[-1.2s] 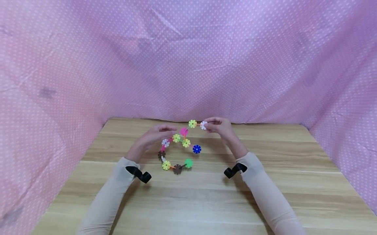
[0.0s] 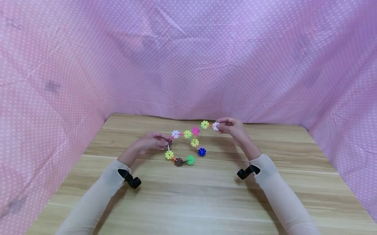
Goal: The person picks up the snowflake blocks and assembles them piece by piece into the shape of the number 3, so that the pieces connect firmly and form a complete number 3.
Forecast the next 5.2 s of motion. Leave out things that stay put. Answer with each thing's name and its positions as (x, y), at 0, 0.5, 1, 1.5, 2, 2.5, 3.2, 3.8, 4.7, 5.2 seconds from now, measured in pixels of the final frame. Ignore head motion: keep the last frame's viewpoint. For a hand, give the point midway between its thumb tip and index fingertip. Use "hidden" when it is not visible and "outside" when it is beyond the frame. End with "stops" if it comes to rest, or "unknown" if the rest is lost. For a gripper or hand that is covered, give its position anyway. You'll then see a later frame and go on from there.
multicolored snowflake block assembly: (195, 142) (194, 148) (195, 152) stops
left hand: (167, 143) (169, 138) (171, 139) (172, 140) (172, 140) (173, 138) (165, 144) (166, 151) (169, 141) (172, 137)
right hand: (216, 125) (220, 136) (221, 147) (221, 156) (219, 162) (218, 164) (218, 153) (215, 154) (216, 161) (215, 165)

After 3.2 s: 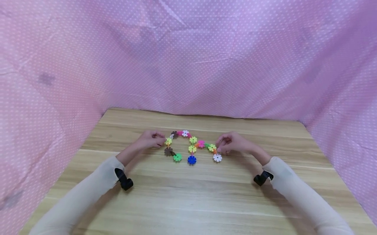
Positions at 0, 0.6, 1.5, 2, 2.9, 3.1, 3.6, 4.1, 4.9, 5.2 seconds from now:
left hand: (163, 140) (164, 147) (167, 136) (170, 132) (171, 136) (171, 138) (176, 135) (178, 139) (181, 130) (182, 132)
right hand: (217, 149) (214, 149) (214, 156) (214, 161) (211, 164) (210, 165) (209, 168) stops

